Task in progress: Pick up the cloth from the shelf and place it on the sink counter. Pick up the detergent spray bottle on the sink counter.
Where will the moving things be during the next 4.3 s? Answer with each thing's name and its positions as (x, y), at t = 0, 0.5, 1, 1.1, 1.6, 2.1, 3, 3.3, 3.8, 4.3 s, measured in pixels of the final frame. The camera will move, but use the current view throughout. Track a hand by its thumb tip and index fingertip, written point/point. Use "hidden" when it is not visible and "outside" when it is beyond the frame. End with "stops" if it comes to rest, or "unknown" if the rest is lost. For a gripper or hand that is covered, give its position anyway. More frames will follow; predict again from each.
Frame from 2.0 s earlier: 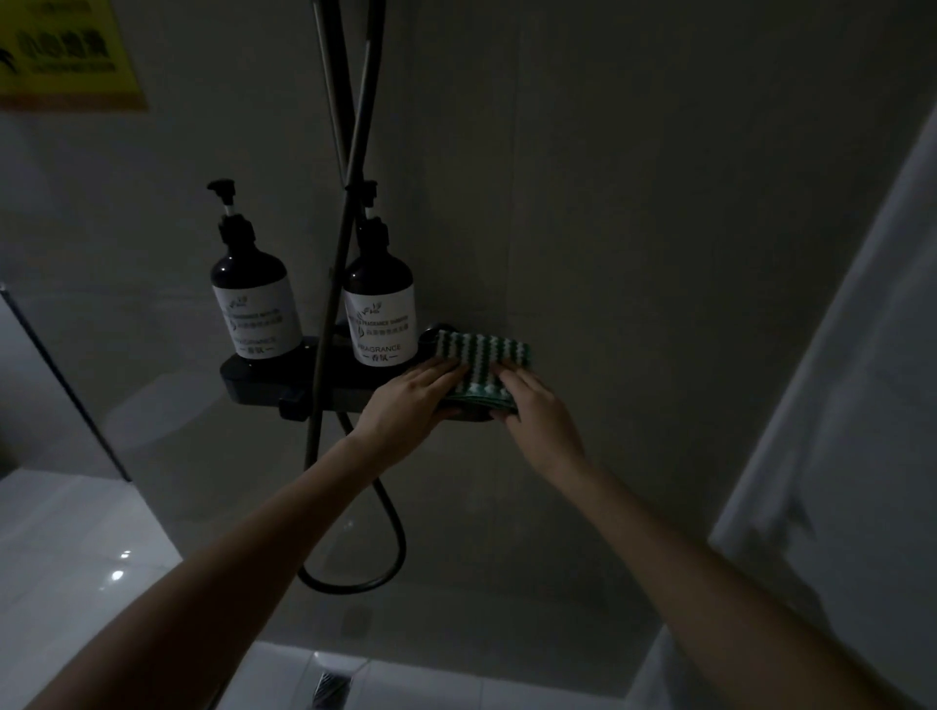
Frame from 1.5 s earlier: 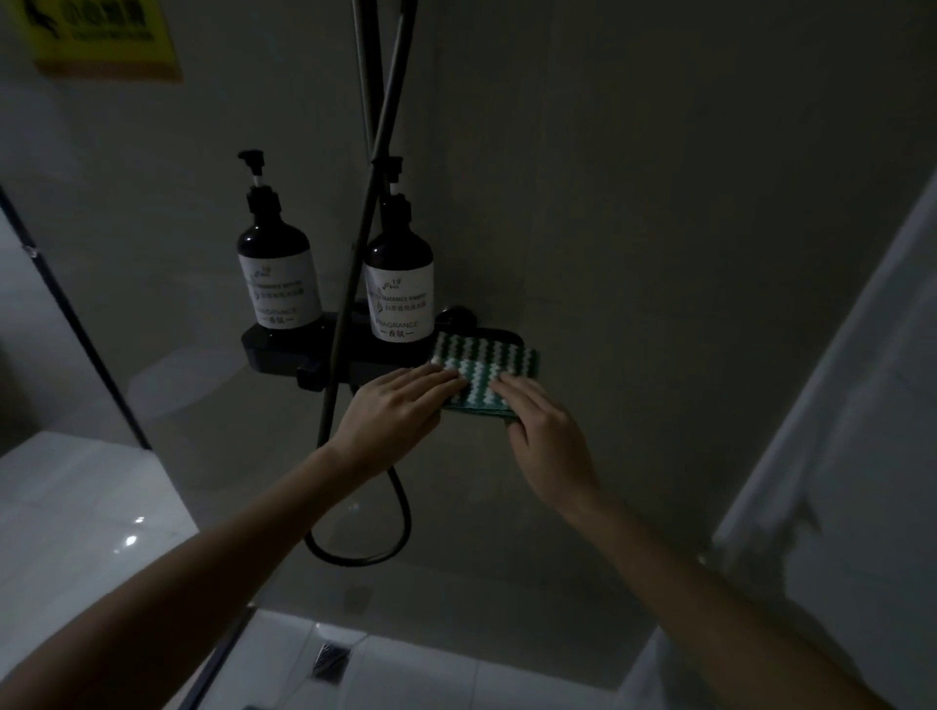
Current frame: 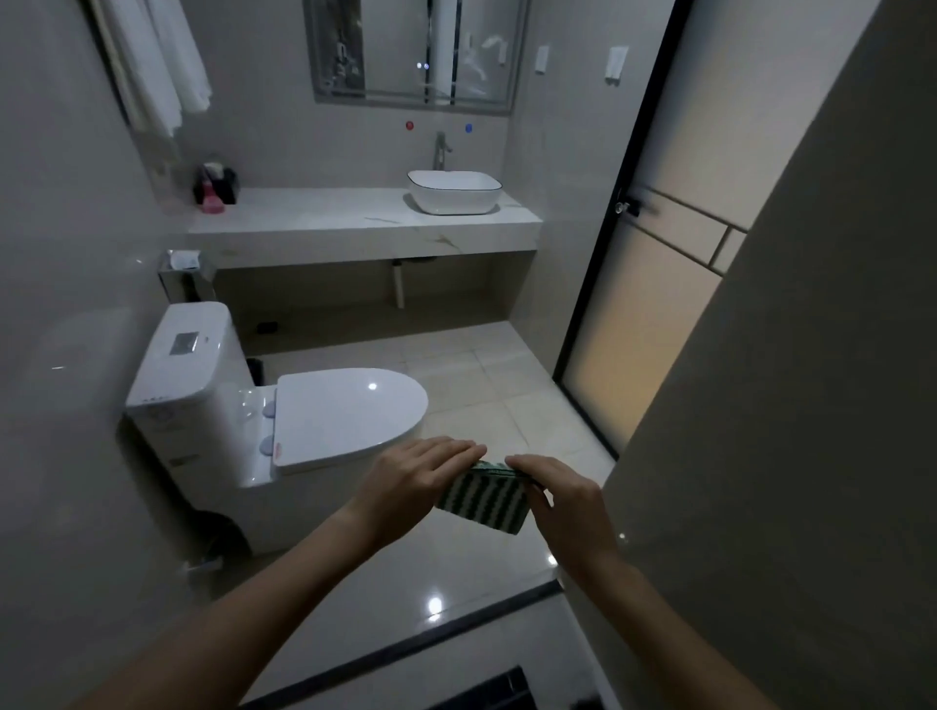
green and white striped cloth: (486, 496) (484, 336) (455, 272) (448, 254) (422, 219) (390, 189) (345, 170) (348, 189) (350, 210) (352, 216)
left hand: (455, 482)/(477, 446) (464, 334)/(474, 313) (441, 258)/(445, 256) (433, 245)/(437, 244) (410, 205)/(411, 206) (381, 177)/(380, 179) (335, 158)/(335, 164) (336, 183)/(339, 184) (343, 221)/(344, 215) (342, 225)/(343, 221)
right hand: (512, 482)/(506, 463) (504, 328)/(497, 312) (471, 259)/(464, 256) (464, 244)/(457, 241) (433, 210)/(426, 205) (399, 179)/(393, 178) (355, 162)/(350, 162) (357, 183)/(352, 182) (362, 213)/(357, 212) (366, 224)/(359, 219)

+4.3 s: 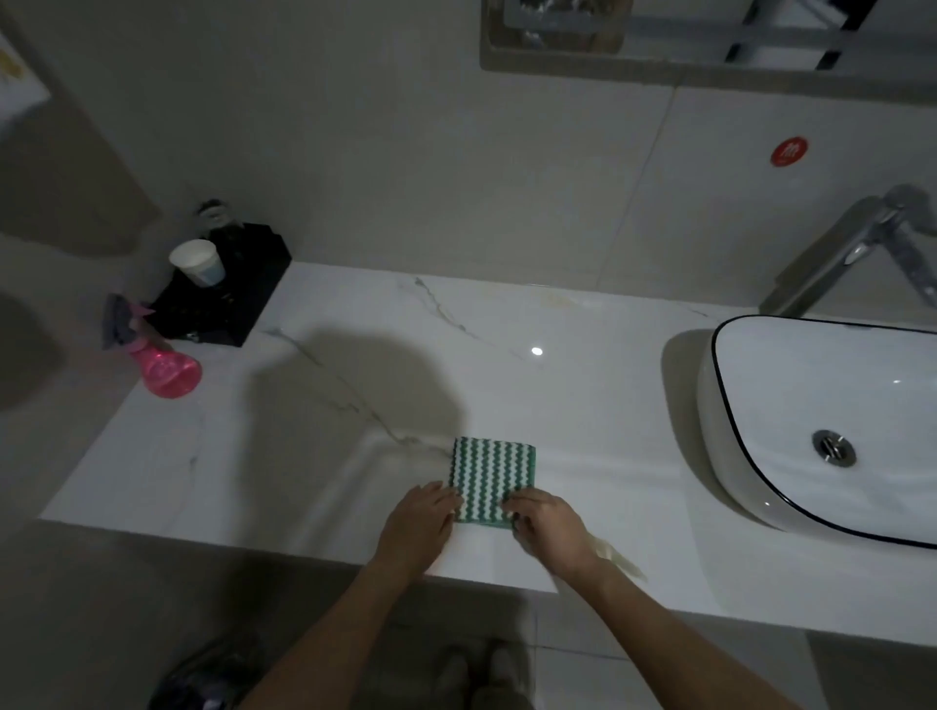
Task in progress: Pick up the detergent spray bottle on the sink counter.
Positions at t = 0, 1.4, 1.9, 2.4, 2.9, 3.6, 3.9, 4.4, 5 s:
pink spray bottle: (158, 359) (158, 359) (162, 359) (175, 362) (317, 371) (381, 466) stops
left hand: (446, 536)/(456, 516) (155, 371)/(130, 365) (169, 350)/(143, 341) (177, 348)/(166, 346) (323, 350)/(315, 357) (396, 453)/(382, 461) (399, 463)/(379, 439) (396, 463)/(363, 389) (404, 452)/(393, 411)
right hand: (522, 538)/(505, 517) (254, 347)/(250, 313) (277, 349)/(278, 317) (299, 358)/(303, 326) (413, 395)/(421, 357) (504, 514)/(501, 470) (484, 569)/(483, 508) (499, 512)/(497, 495) (494, 523)/(488, 494)

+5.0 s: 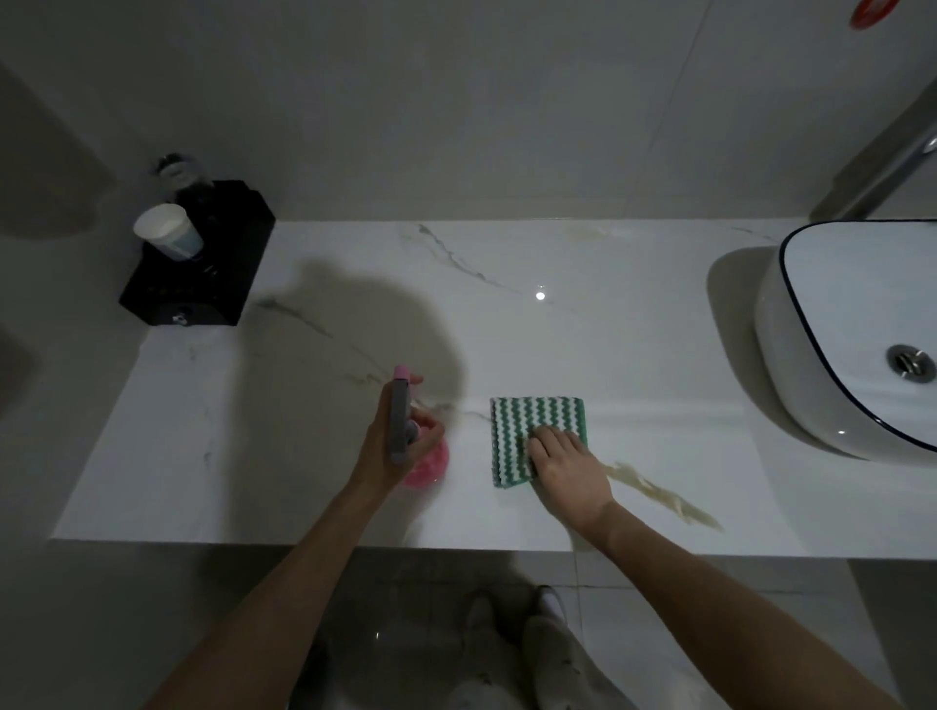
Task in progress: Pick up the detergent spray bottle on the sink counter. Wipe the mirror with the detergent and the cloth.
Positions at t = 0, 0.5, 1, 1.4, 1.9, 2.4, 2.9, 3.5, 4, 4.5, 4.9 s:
green and white striped cloth: (537, 438) (546, 403) (635, 266) (704, 62) outside outside outside outside outside outside outside
pink spray bottle: (419, 447) (429, 376) (458, 192) (485, 89) outside outside outside outside outside outside outside
left hand: (444, 424)/(425, 380) (444, 328)/(417, 312) (479, 102)/(479, 106) outside outside outside outside outside outside outside outside
right hand: (546, 486)/(537, 456) (566, 392)/(559, 389) (636, 236)/(616, 247) (716, 37)/(705, 11) outside outside outside outside outside outside outside

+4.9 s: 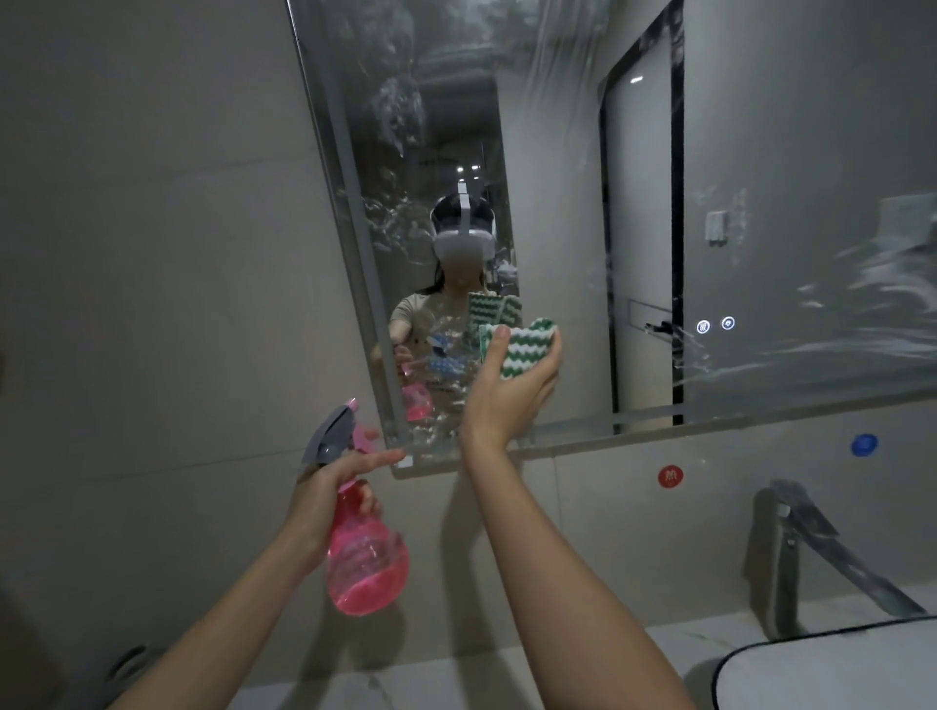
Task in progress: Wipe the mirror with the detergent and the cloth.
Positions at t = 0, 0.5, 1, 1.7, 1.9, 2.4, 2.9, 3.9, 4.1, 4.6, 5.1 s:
green and white striped cloth: (517, 353) (437, 271) (429, 318) (401, 188) (387, 151) (397, 329) (394, 132) (405, 364) (396, 293) (404, 189) (435, 388)
pink spray bottle: (360, 534) (333, 507) (313, 486) (297, 364) (285, 321) (307, 395) (285, 303) (308, 405) (294, 353) (306, 342) (342, 491)
right hand: (500, 324)/(551, 329) (395, 252)/(433, 226) (401, 324)/(392, 282) (364, 194)/(347, 155) (346, 151)/(335, 109) (365, 339)/(352, 303) (356, 137)/(344, 87) (374, 376)/(359, 345) (361, 304)/(348, 272) (371, 190)/(367, 142) (406, 392)/(401, 359)

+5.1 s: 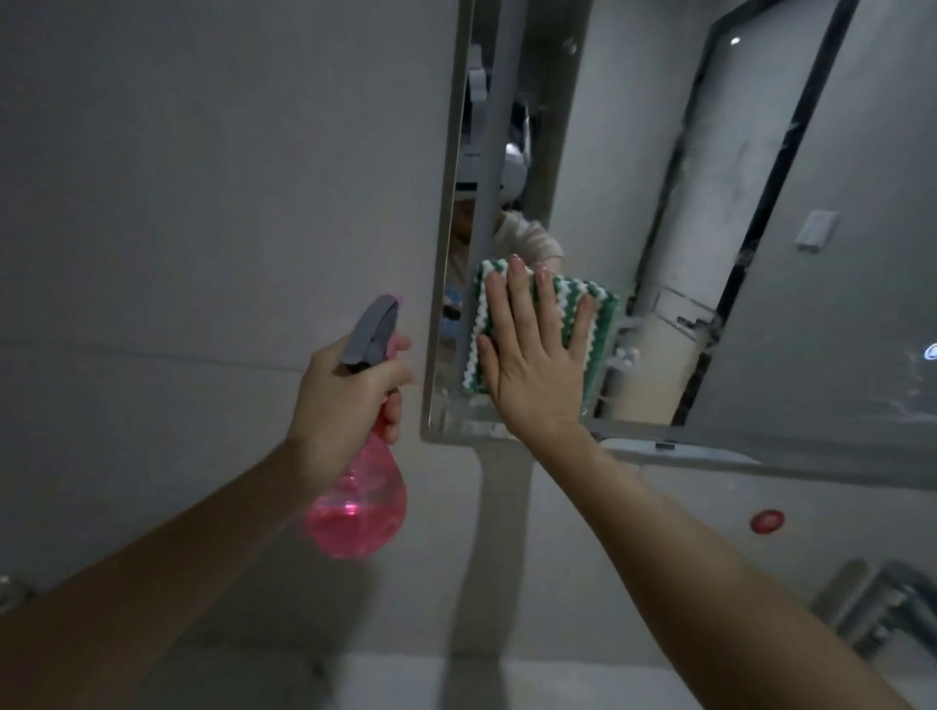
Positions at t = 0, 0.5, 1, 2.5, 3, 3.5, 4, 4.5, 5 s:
green and white striped cloth: (539, 335) (504, 385) (705, 363) (762, 335) (562, 400) (600, 240) (650, 332) (471, 370) (667, 357)
pink spray bottle: (360, 461) (365, 537) (471, 526) (554, 498) (427, 560) (453, 427) (476, 518) (374, 533) (494, 535)
left hand: (404, 373)/(413, 348) (399, 442)/(404, 440) (500, 437)/(509, 438) (581, 409)/(584, 400) (461, 470)/(469, 481) (490, 337)/(497, 344) (503, 436)/(508, 442) (417, 443)/(400, 458) (523, 459)/(531, 465)
right hand: (485, 328)/(500, 274) (460, 398)/(441, 356) (642, 354)/(667, 302) (694, 333)/(720, 277) (515, 411)/(502, 366) (550, 263)/(521, 213) (589, 333)/(594, 279) (432, 387)/(410, 341) (616, 367)/(610, 321)

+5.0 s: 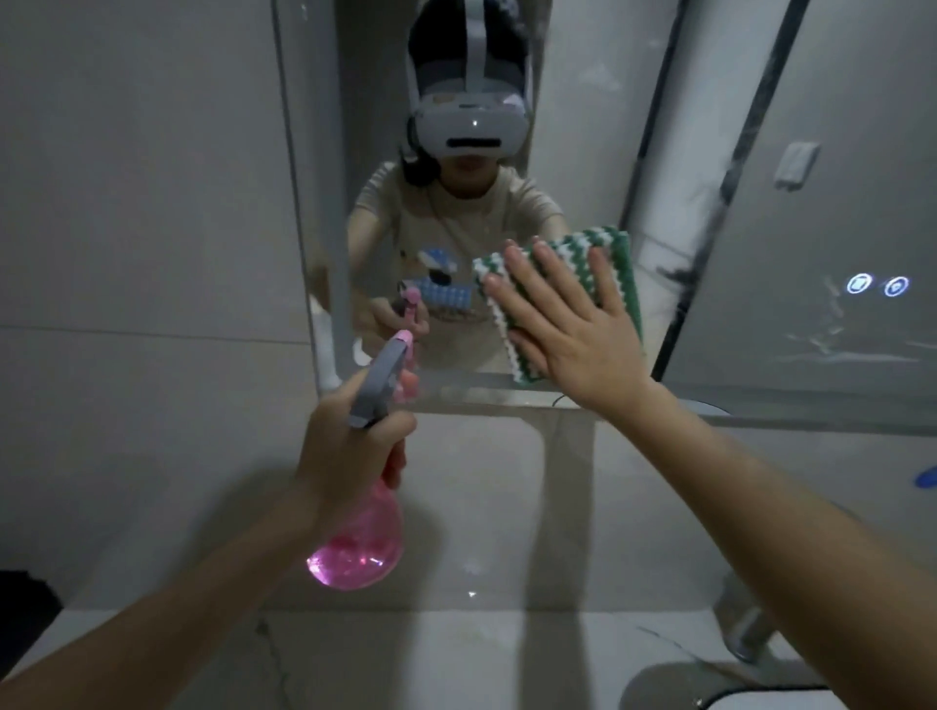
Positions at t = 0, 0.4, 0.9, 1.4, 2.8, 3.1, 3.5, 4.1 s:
green and white striped cloth: (561, 303) (659, 341) (384, 331) (482, 246) (405, 347) (594, 314) (664, 374) (383, 376)
pink spray bottle: (362, 498) (445, 499) (240, 535) (322, 494) (272, 553) (397, 536) (480, 556) (302, 572)
left hand: (402, 419)/(404, 424) (481, 422)/(487, 417) (281, 439)/(278, 381) (359, 408)/(352, 427) (303, 457)/(296, 462) (414, 450)/(417, 462) (482, 474)/(482, 481) (304, 480)/(306, 454)
right hand: (510, 317)/(497, 266) (602, 339)/(623, 286) (339, 345)/(312, 296) (432, 268)/(402, 216) (370, 373)/(331, 339) (540, 329)/(531, 273) (626, 359)/(676, 316) (348, 384)/(324, 336)

